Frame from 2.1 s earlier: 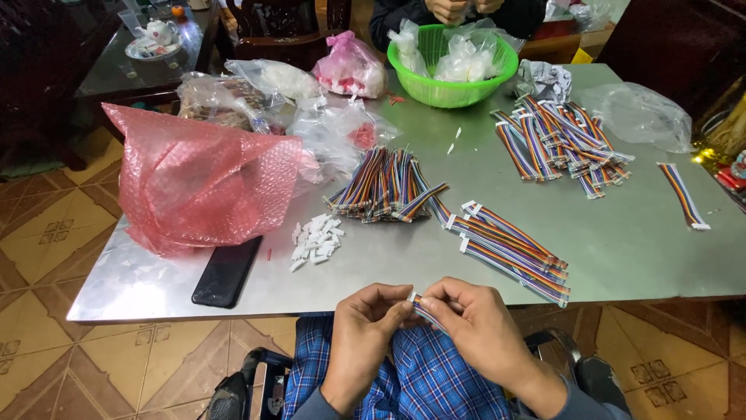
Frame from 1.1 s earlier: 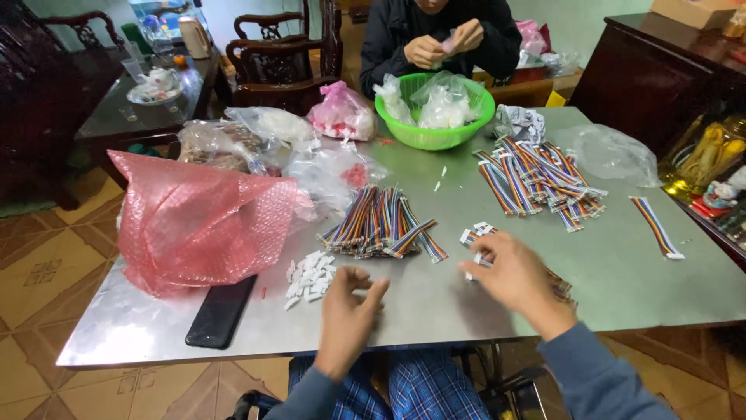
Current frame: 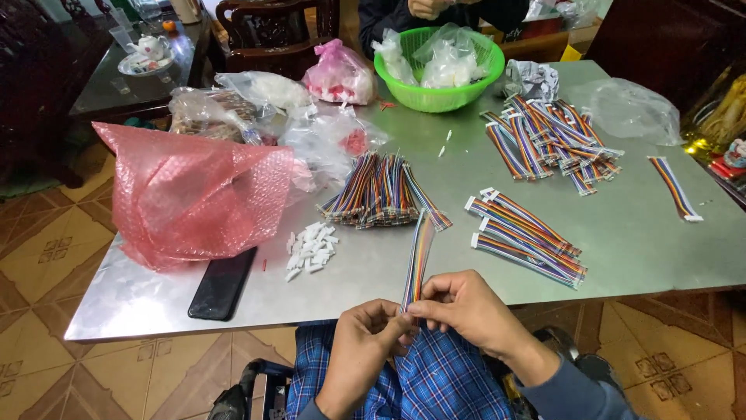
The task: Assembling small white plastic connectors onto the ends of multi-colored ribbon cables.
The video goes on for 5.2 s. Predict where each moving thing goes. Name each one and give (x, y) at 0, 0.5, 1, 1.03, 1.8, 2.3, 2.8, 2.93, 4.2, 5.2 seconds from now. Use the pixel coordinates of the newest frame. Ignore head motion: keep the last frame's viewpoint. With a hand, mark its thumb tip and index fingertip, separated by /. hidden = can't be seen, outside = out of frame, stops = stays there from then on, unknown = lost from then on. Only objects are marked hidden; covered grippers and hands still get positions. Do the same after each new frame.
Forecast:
rainbow ribbon cable: (417, 264) (414, 281) (429, 309) (430, 311) (425, 360) (425, 341) (451, 332) (455, 327) (452, 328) (461, 330)
small white plastic connector: hidden hidden hidden hidden hidden hidden (284, 265) (283, 262) (401, 293) (407, 299)
left hand: (413, 312)/(411, 326) (411, 318)/(411, 329) (421, 351)/(415, 359) (423, 354)/(417, 362) (406, 313)/(400, 320) (391, 303)/(385, 319) (289, 274)/(283, 279) (286, 275)/(281, 278) (398, 292)/(408, 279) (404, 304)/(410, 285)
right hand: (407, 309)/(413, 315) (420, 312)/(428, 317) (410, 305)/(429, 318) (412, 302)/(424, 311) (399, 331)/(415, 343) (397, 315)/(409, 325) (415, 301)/(426, 312) (417, 298)/(424, 308) (414, 302)/(427, 320) (418, 308)/(435, 319)

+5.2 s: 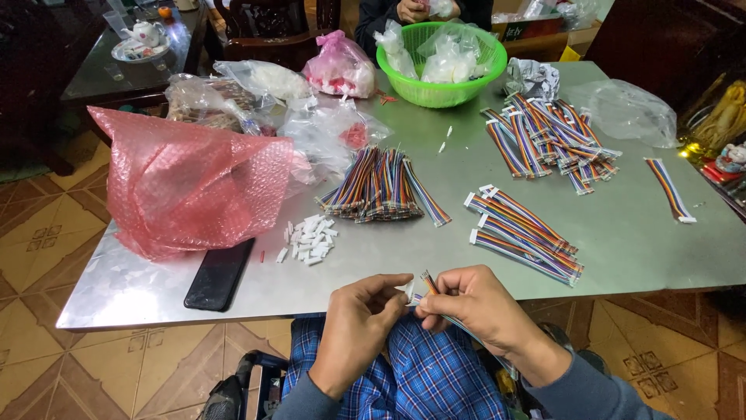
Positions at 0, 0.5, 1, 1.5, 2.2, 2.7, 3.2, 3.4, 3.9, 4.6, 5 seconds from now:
rainbow ribbon cable: (463, 323) (458, 324) (456, 322) (456, 313) (427, 279) (436, 304) (435, 343) (434, 342) (449, 353) (460, 327) (461, 319)
small white plastic connector: (409, 292) (409, 291) (406, 290) (391, 282) (372, 271) (372, 271) (372, 271) (372, 271) (372, 271) (376, 271) (388, 278)
left hand: (405, 296)/(412, 278) (409, 294)/(414, 277) (405, 293)/(412, 277) (377, 279)/(381, 266) (422, 316)/(423, 334) (430, 343)/(427, 358) (415, 306)/(411, 299) (411, 303)/(409, 306) (417, 313)/(403, 321) (378, 278)/(380, 254) (384, 284)/(383, 282)
right hand: (419, 301)/(435, 312) (419, 295)/(423, 308) (415, 302)/(424, 310) (423, 278)/(419, 283) (411, 296)/(407, 298) (424, 284)/(420, 288) (408, 309)/(417, 322) (405, 315)/(413, 327) (410, 320)/(431, 335) (426, 296)/(429, 309) (426, 290)/(429, 308)

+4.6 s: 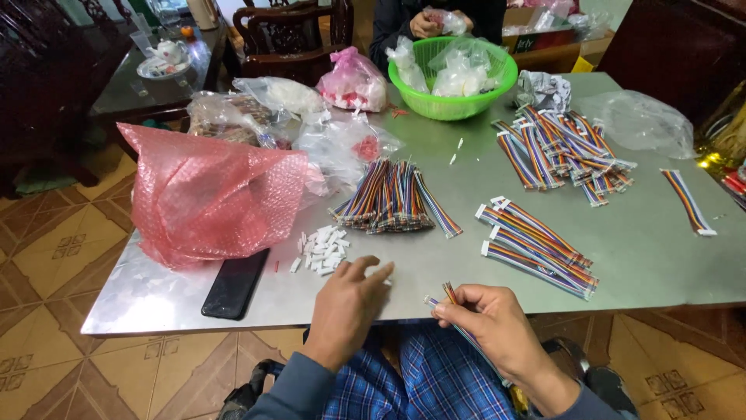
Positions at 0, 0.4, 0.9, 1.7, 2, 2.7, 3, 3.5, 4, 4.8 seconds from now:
rainbow ribbon cable: (470, 338) (471, 330) (462, 331) (466, 333) (463, 335) (465, 334) (464, 334) (457, 333) (464, 338) (421, 284)
small white plastic connector: (386, 281) (397, 288) (413, 297) (422, 302) (420, 303) (420, 303) (421, 302) (418, 298) (431, 303) (411, 222)
left hand: (388, 288)/(390, 264) (394, 293)/(393, 292) (410, 297)/(416, 285) (419, 311)/(423, 290) (419, 310)/(422, 294) (418, 305)/(423, 292) (419, 306)/(424, 292) (412, 297)/(419, 307) (425, 303)/(423, 318) (435, 328)/(429, 340)
right hand: (435, 307)/(439, 320) (435, 301)/(439, 319) (426, 306)/(425, 321) (431, 312)/(442, 330) (429, 311)/(436, 330) (425, 314)/(427, 325) (428, 311)/(424, 317) (421, 311)/(415, 317) (430, 317)/(429, 326) (423, 322)/(422, 328)

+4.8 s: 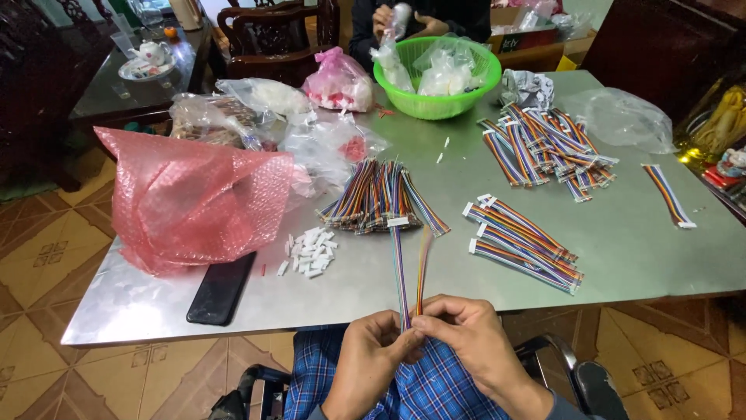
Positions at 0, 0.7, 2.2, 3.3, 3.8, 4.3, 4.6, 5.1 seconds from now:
rainbow ribbon cable: (409, 283) (425, 333) (453, 358) (465, 365) (452, 343) stops
small white plastic connector: (397, 222) (417, 275) (401, 309) (411, 306) stops
left hand: (424, 327)/(419, 339) (445, 390)/(436, 394) (399, 305)/(405, 296) (412, 311)/(413, 294) (410, 305)/(410, 293) (410, 304)/(411, 290) (411, 306)/(412, 294) (408, 299)/(417, 310)
right hand: (412, 321)/(411, 328) (423, 296)/(426, 298) (421, 310)/(416, 316) (427, 308)/(430, 322) (423, 309)/(419, 317) (420, 306)/(419, 311) (420, 307)/(418, 318) (416, 310)/(415, 321)

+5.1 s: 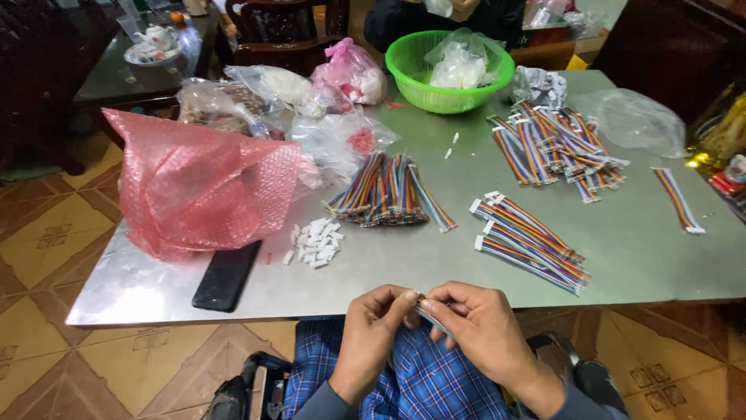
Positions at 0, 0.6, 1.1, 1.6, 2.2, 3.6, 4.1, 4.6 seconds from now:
rainbow ribbon cable: (456, 335) (457, 343) (443, 339) (435, 345) (523, 243) stops
rainbow ribbon cable: (430, 203) (430, 203) (430, 203) (430, 203) (430, 199) (420, 258) (423, 283) (433, 284)
small white plastic connector: (417, 299) (408, 296) (403, 293) (401, 290) hidden (470, 217) stops
left hand: (415, 292)/(423, 304) (407, 285)/(410, 306) (402, 283)/(404, 305) (407, 294)/(406, 284) (388, 277)/(387, 262) (415, 302)/(413, 317) (412, 306)/(411, 323) (420, 321)/(415, 335)
right hand: (422, 304)/(421, 315) (417, 309)/(420, 318) (413, 311)/(424, 329) (410, 314)/(414, 319) (446, 213)/(452, 205) (412, 298)/(412, 304) (423, 300)/(418, 303) (409, 313)/(409, 312)

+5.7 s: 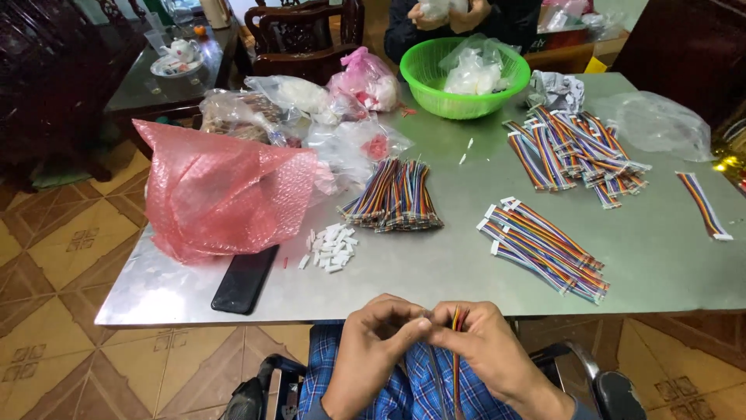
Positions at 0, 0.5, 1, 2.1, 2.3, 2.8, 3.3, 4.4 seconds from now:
rainbow ribbon cable: (444, 369) (448, 349) (476, 343) (468, 332) (468, 332) (479, 335) (477, 334) (472, 333)
small white plastic connector: (304, 261) (304, 261) hidden (422, 297) (423, 298) (431, 300) stops
left hand: (427, 321)/(425, 319) (409, 312)/(402, 328) (304, 264)/(297, 263) (418, 295)/(424, 286) (419, 296)/(425, 287) (430, 309)/(432, 290) stops
right hand: (418, 328)/(439, 344) (414, 325)/(420, 338) (437, 309)/(441, 319) (434, 308)/(436, 318) (434, 308)/(437, 320) (442, 310)/(458, 328) (439, 307)/(448, 323) (437, 307)/(438, 319)

